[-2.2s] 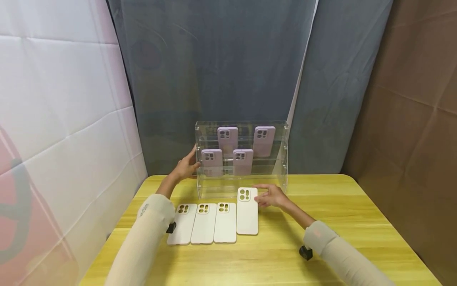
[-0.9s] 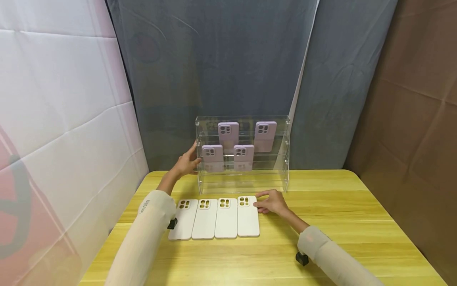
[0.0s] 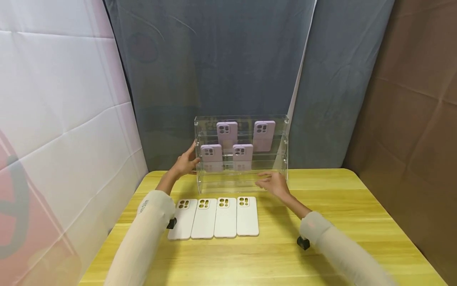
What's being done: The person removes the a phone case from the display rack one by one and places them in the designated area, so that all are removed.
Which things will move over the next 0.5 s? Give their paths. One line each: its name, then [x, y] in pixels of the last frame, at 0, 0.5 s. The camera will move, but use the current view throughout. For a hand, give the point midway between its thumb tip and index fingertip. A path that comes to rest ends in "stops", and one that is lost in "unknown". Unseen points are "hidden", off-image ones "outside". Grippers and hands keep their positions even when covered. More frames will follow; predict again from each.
right hand: [247, 178] [246, 155]

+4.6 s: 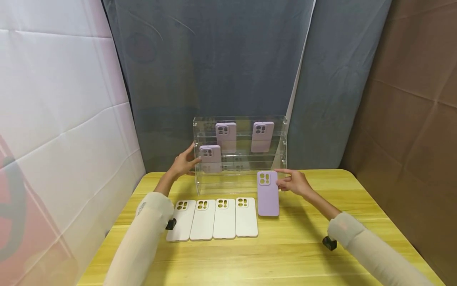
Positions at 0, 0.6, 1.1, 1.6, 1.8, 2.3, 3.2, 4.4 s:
purple phone case: [268, 193] [268, 208] [268, 212] [268, 214] stops
right hand: [266, 176] [266, 190] [264, 196] [263, 198] [263, 199] [264, 201] [243, 171] [212, 152]

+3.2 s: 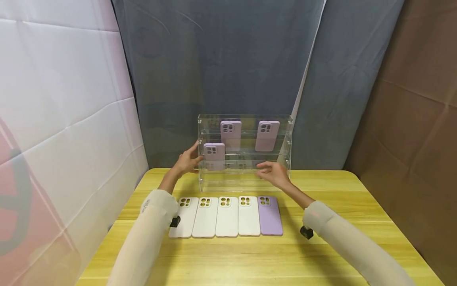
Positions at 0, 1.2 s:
right hand: [247, 170] [216, 150]

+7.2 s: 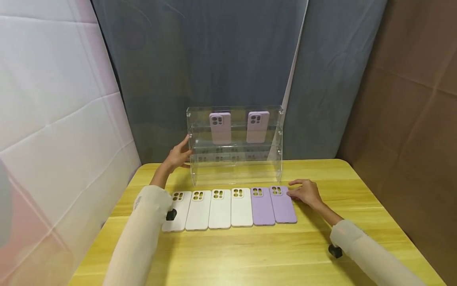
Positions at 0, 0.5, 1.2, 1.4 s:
right hand: [277, 188] [278, 182] [269, 148] [266, 139]

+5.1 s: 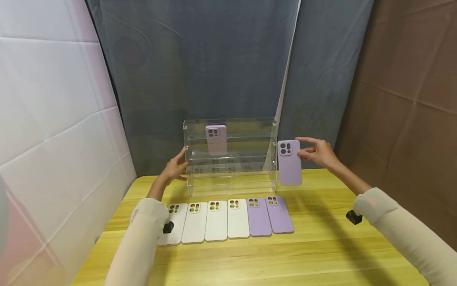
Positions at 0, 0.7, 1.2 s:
purple phone case: [289, 162] [296, 191] [299, 204]
right hand: [287, 146] [291, 174] [292, 186]

